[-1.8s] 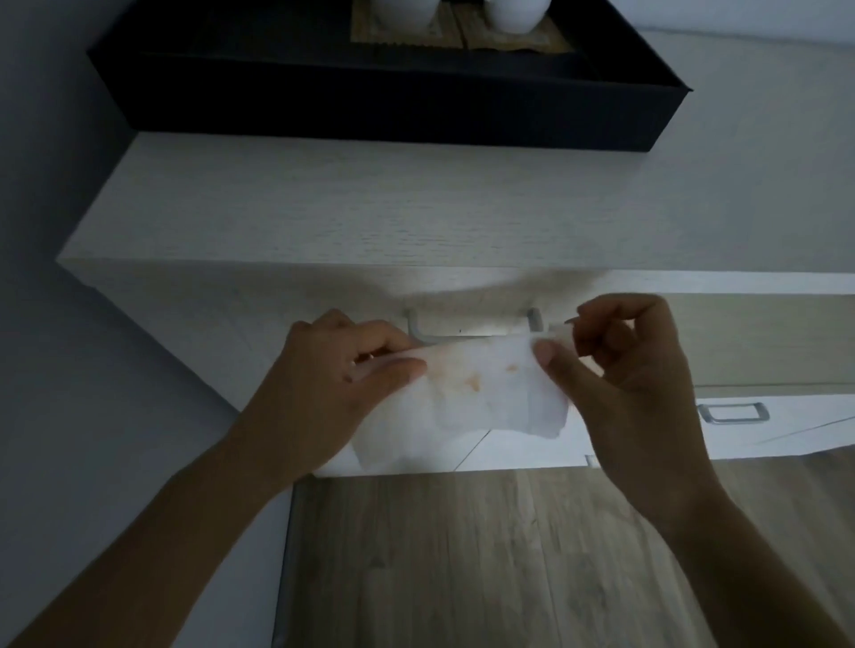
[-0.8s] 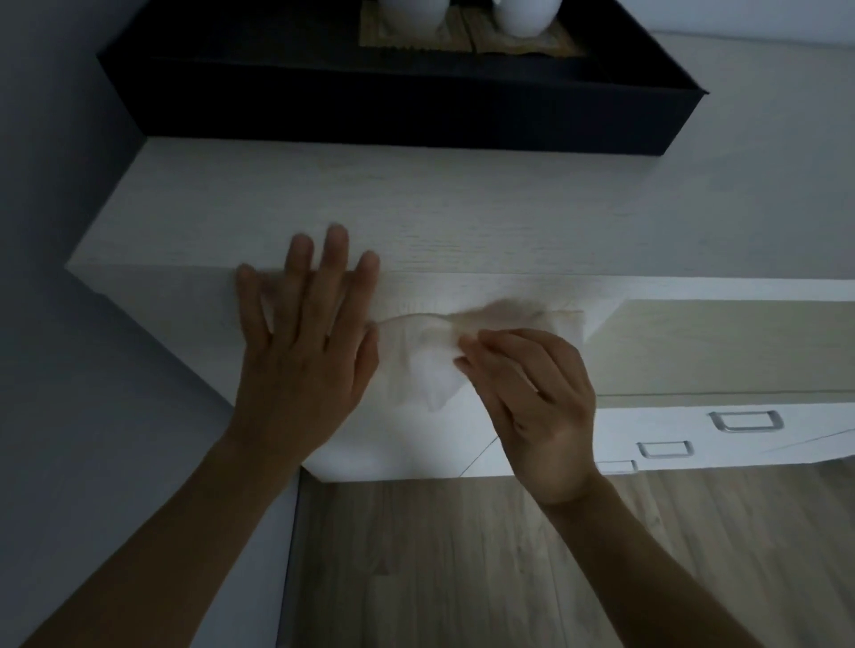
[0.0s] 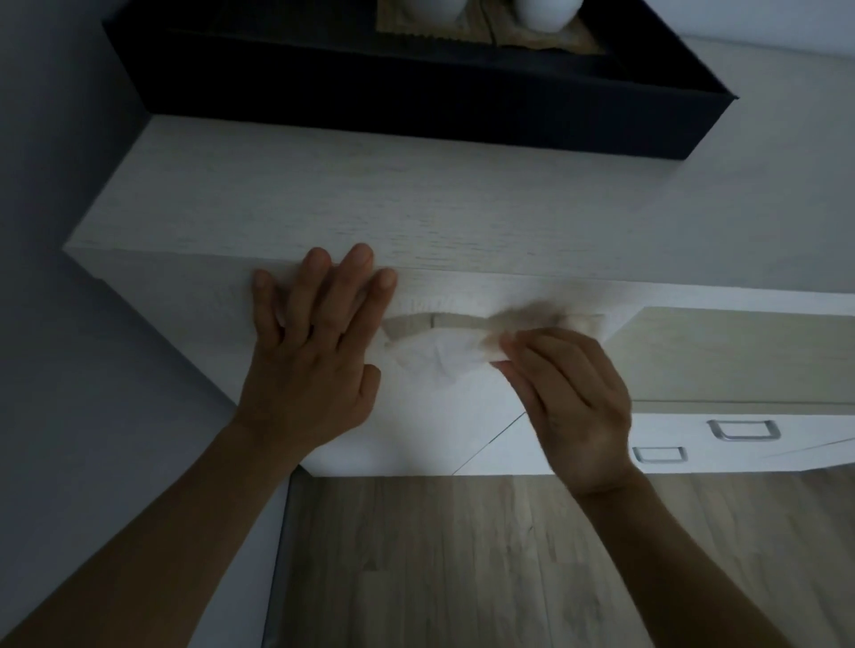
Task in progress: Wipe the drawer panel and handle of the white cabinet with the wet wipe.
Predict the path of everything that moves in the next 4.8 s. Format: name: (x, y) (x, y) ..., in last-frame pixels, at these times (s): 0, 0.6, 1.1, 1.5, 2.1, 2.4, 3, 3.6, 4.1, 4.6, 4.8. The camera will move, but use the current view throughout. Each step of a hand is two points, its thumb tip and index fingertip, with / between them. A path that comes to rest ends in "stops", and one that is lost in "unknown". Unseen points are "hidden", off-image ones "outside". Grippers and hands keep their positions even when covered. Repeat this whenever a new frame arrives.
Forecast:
left hand: (358, 337)/(383, 261) (360, 337)/(387, 261) (359, 337)/(385, 263) (357, 339)/(383, 264) (355, 334)/(383, 258) (356, 332)/(385, 260) (378, 321)/(380, 261) (357, 334)/(387, 266) stops
right hand: (511, 345)/(517, 329) (468, 349)/(483, 337) (465, 344)/(490, 348) (483, 346)/(497, 343) (480, 345)/(496, 339) (463, 341)/(477, 339) (435, 320)/(462, 340) (443, 340)/(496, 346) (430, 317)/(483, 330) (437, 315)/(477, 346) (429, 340)/(478, 344)

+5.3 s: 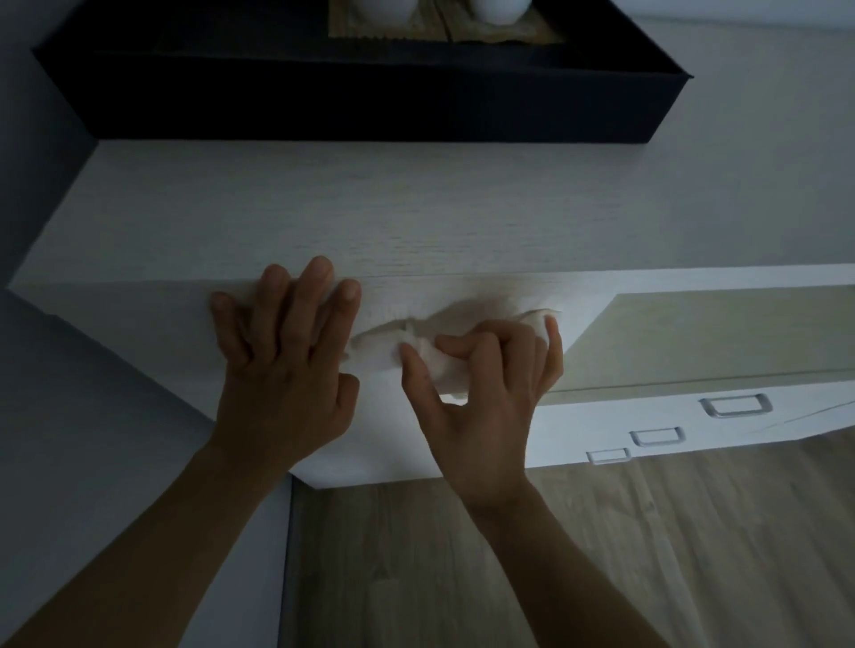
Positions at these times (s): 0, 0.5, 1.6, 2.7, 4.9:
left hand: (333, 346)/(349, 273) (336, 342)/(343, 271) (319, 312)/(268, 259) (314, 317)/(264, 263) unknown
right hand: (411, 338)/(451, 348) (399, 328)/(449, 343) (405, 328)/(448, 346) (426, 352)/(460, 330) unknown

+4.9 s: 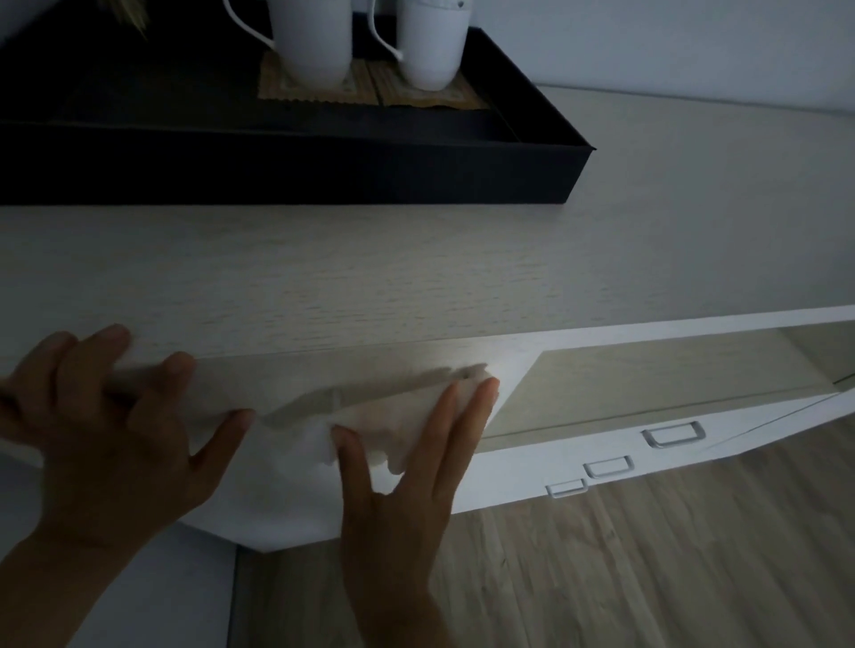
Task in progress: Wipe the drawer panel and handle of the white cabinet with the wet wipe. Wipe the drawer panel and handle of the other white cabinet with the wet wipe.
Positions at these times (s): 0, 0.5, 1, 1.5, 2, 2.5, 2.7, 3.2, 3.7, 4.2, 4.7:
white wet wipe: hidden hidden (398, 425) (387, 416) (403, 431) (400, 414) (394, 413) (412, 444) (512, 560) hidden hidden

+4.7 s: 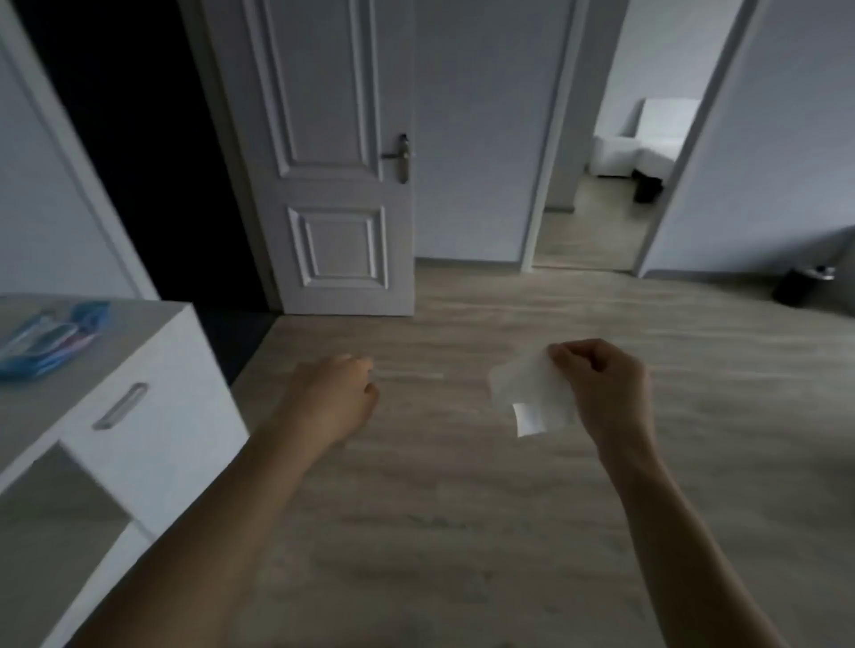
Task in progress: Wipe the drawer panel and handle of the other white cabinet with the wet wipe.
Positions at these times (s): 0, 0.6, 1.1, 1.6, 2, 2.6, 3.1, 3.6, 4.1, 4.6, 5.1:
white wet wipe: (534, 391) (783, 254) (847, 188) outside outside outside outside outside outside outside outside
left hand: (370, 378)/(361, 383) (671, 244)/(664, 246) (760, 187)/(752, 191) outside/(853, 187) outside outside outside outside outside stops
right hand: (552, 347)/(549, 352) (810, 227)/(810, 225) outside outside outside outside outside outside outside outside outside

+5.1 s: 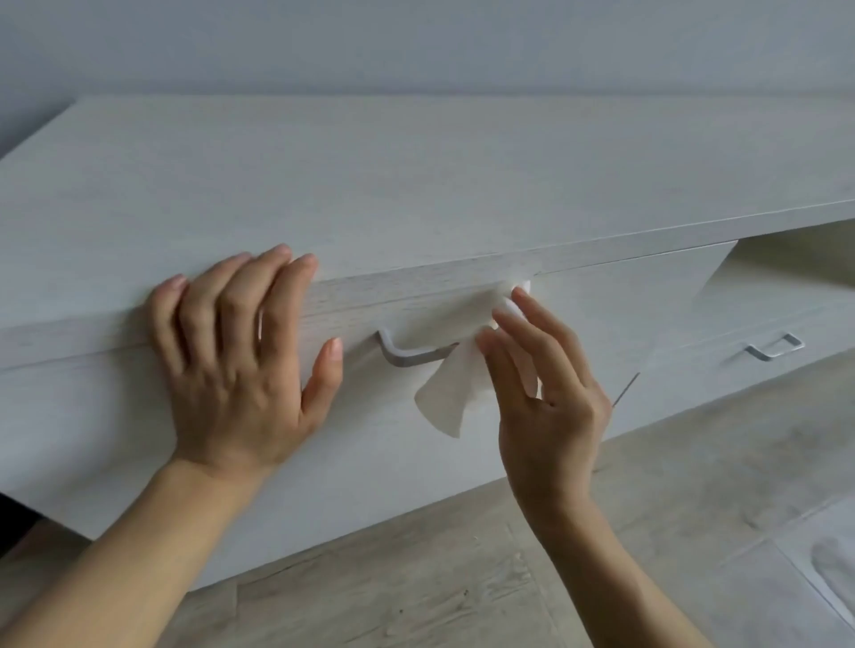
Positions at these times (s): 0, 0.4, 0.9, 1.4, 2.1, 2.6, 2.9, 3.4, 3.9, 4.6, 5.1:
white wet wipe: (474, 371) (457, 367) (440, 375) (457, 359) (425, 363) (433, 361) (415, 374) (412, 370) (397, 365) (464, 330) (449, 343)
left hand: (325, 316)/(284, 247) (321, 312)/(283, 245) (315, 309)/(288, 244) stops
right hand: (487, 337)/(504, 304) (455, 352)/(463, 328) (439, 348)/(440, 331) (436, 346)/(460, 307) (431, 335)/(419, 315) (402, 354)/(438, 318) (389, 352)/(398, 332) (423, 355)/(441, 332) (427, 339)/(434, 337) (443, 347)/(445, 326) (378, 369)/(377, 354)

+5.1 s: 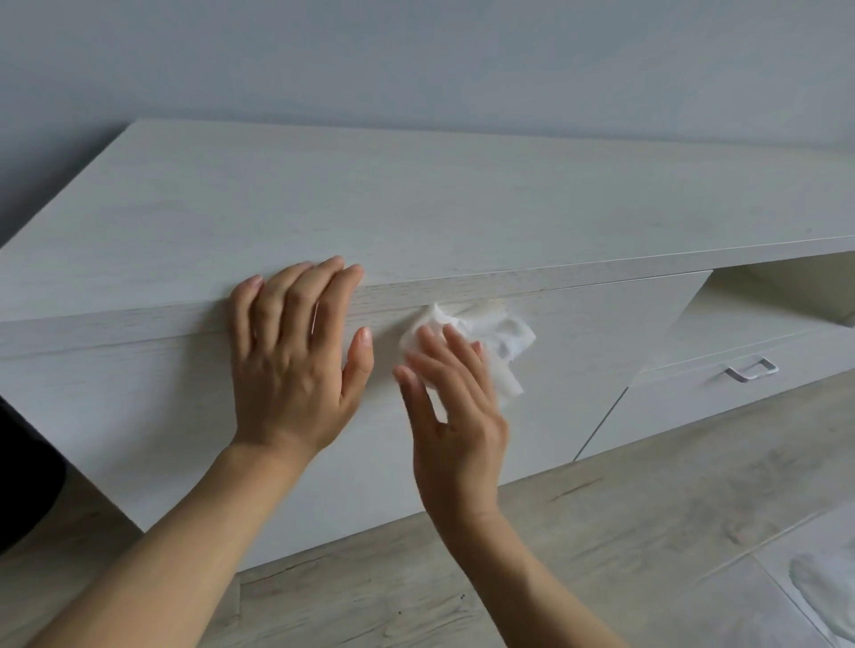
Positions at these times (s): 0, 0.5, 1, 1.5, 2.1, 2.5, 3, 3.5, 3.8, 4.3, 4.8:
white wet wipe: (470, 345) (465, 342) (462, 345) (460, 343) (439, 346) (441, 356) (438, 353) (433, 352) (478, 350) (474, 352) (485, 357)
right hand: (411, 363)/(407, 353) (420, 352)/(425, 336) (438, 360)/(458, 333) (434, 356)/(453, 331) (409, 347)/(423, 335) (414, 346)/(432, 337) (412, 338)/(433, 343) (408, 350)/(427, 340) (451, 349)/(482, 328) (446, 344)/(484, 321) (469, 372)/(473, 374)

